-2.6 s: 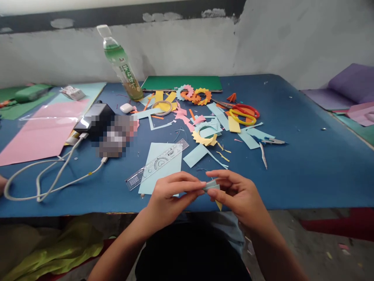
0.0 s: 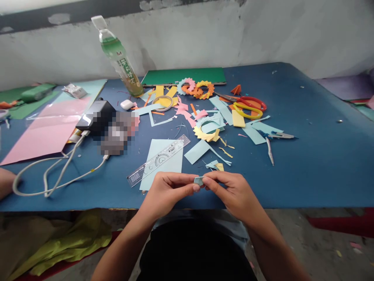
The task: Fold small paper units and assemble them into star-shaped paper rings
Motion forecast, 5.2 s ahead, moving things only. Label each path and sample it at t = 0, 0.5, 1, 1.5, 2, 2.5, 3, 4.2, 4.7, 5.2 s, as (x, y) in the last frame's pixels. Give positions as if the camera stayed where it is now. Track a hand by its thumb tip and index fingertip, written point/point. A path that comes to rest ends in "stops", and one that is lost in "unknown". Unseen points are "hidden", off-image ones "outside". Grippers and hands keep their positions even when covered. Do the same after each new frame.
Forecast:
small light-blue folded paper unit: (199, 181) (198, 182) (203, 188) (199, 182) (193, 179) (191, 173) (197, 177) (203, 179) (204, 179) (207, 182)
short yellow and blue folded paper segment: (215, 165) (215, 165) (215, 165) (215, 165) (215, 166) (215, 171) (215, 175) (215, 183) (217, 185) (214, 186)
left hand: (201, 187)/(202, 180) (198, 185)/(194, 178) (199, 191)/(200, 187) (199, 187)/(196, 184) (190, 177)/(192, 175) (188, 178)/(193, 170) (193, 183)/(198, 176) (195, 188)/(205, 177) (196, 191)/(207, 179) (198, 195)/(209, 187)
right hand: (204, 179)/(199, 186) (199, 183)/(196, 182) (206, 182)/(204, 189) (205, 180)/(202, 177) (214, 169)/(216, 160) (216, 172)/(215, 171) (212, 177)/(211, 167) (205, 182)/(207, 181) (207, 183)/(208, 183) (204, 187)/(208, 183)

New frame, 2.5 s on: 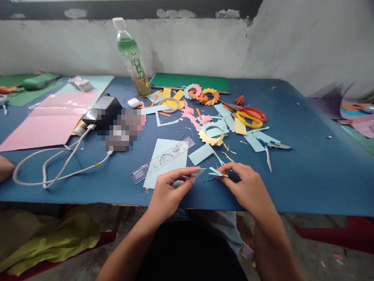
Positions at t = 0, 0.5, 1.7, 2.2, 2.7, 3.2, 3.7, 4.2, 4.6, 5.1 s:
small light-blue folded paper unit: (198, 173) (203, 177) (209, 179) (210, 179) (213, 182) (207, 191) (211, 205) (211, 206) (213, 209) (212, 204)
short yellow and blue folded paper segment: (219, 173) (220, 176) (221, 184) (222, 186) (220, 187) (216, 199) (223, 214) (220, 214) (222, 209) (223, 210)
left hand: (194, 178)/(199, 170) (200, 182)/(205, 176) (201, 187)/(213, 177) (201, 190)/(215, 178) (203, 194)/(215, 186) (200, 192)/(209, 194) (201, 209)/(210, 207) (204, 212)/(210, 209) (202, 208)/(209, 208) (203, 207)/(209, 208)
right hand: (219, 174)/(219, 173) (217, 177)/(216, 168) (211, 182)/(213, 181) (213, 183)/(214, 183) (210, 187)/(213, 183) (216, 196)/(209, 192) (227, 203)/(215, 205) (222, 206)/(214, 211) (223, 203)/(211, 205) (224, 202)/(217, 207)

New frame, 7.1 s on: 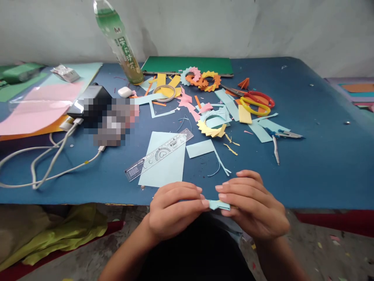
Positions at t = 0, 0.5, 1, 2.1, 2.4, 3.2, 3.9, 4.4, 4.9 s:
small light-blue folded paper unit: (213, 205) (210, 188) (210, 186) (211, 193) hidden hidden hidden hidden hidden
short yellow and blue folded paper segment: (223, 206) (219, 196) (218, 195) (219, 213) (250, 190) (248, 109) (256, 116) (242, 130) (231, 146)
yellow and light-blue star-shaped paper ring: (213, 124) (213, 124) (213, 124) (213, 124) (213, 124) (222, 116) (220, 130) (208, 163) (202, 171)
left hand: (203, 205)/(208, 206) (203, 193)/(217, 183) (202, 188)/(216, 180) (211, 193)/(209, 181) (224, 168)/(218, 167) (220, 118)/(223, 116) (228, 110)/(229, 113) (226, 146)/(223, 134) (215, 145)/(213, 142)
right hand: (223, 206)/(219, 201) (217, 189)/(207, 195) (214, 185)/(207, 194) (225, 203)/(218, 186) (251, 190)/(249, 187) (243, 112)/(242, 112) (239, 117)/(237, 125) (226, 138)/(224, 147) (215, 155)/(218, 160)

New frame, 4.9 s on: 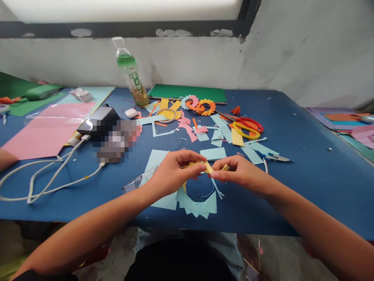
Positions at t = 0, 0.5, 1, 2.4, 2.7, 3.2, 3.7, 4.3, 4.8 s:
short yellow and blue folded paper segment: (223, 168) (223, 167) (226, 163) (218, 165) (220, 159) (211, 169) (208, 166) stops
yellow and light-blue star-shaped paper ring: (197, 191) (201, 191) (206, 185) (196, 154) (207, 170) (205, 188) stops
left hand: (209, 167)/(207, 163) (214, 175)/(211, 163) (212, 168)/(211, 156) (203, 182)/(217, 185) (209, 178)/(219, 176) (208, 171)/(211, 168) (206, 173)/(212, 165) (211, 171)/(209, 166) (207, 172)/(205, 170)
right hand: (208, 176)/(213, 181) (210, 171)/(215, 180) (211, 171)/(213, 171) (219, 172)/(210, 179) (218, 166)/(216, 176) (210, 175)/(212, 184) (212, 168)/(211, 179) (210, 168)/(208, 178) (208, 173)/(210, 184)

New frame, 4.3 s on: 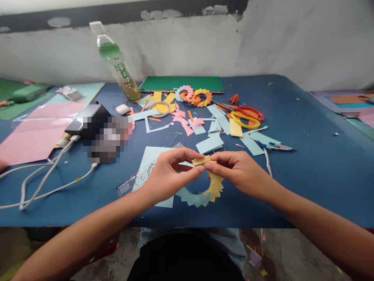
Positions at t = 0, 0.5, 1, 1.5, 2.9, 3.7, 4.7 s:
yellow and light-blue star-shaped paper ring: (200, 183) (202, 185) (205, 186) (205, 185) (192, 191) (204, 194) (215, 201)
left hand: (206, 166)/(204, 161) (202, 168)/(200, 165) (204, 166)/(207, 158) (206, 169)/(211, 159) (207, 172)/(204, 167) (203, 165)/(206, 160) (208, 181)/(208, 178)
right hand: (204, 164)/(204, 173) (203, 169)/(206, 180) (205, 175)/(204, 174) (208, 170)/(210, 170) (206, 180)/(219, 189) (204, 176)/(201, 175) (203, 183)/(211, 192)

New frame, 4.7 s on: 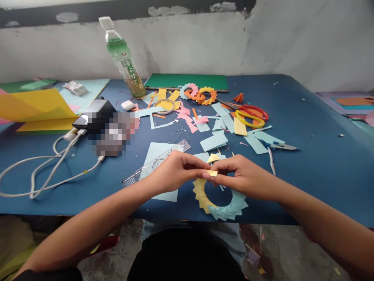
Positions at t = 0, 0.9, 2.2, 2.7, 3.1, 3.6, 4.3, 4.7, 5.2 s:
yellow and light-blue star-shaped paper ring: (220, 195) (229, 203) (207, 173) (203, 175) (201, 174) (191, 172) (195, 165) (202, 159) (202, 165)
left hand: (213, 175)/(213, 174) (216, 174)/(212, 172) (204, 157)/(202, 155) (204, 156)/(204, 155) (202, 153)/(202, 153) (199, 151)/(197, 149) (201, 191)/(196, 179) (196, 169)/(199, 166) (195, 151)/(200, 140)
right hand: (208, 178)/(215, 187) (209, 174)/(213, 187) (221, 159)/(231, 158) (226, 157)/(232, 157) (227, 153)/(223, 151) (220, 157)/(220, 159) (211, 158)/(208, 155) (218, 156)/(220, 156) (221, 158)/(214, 157)

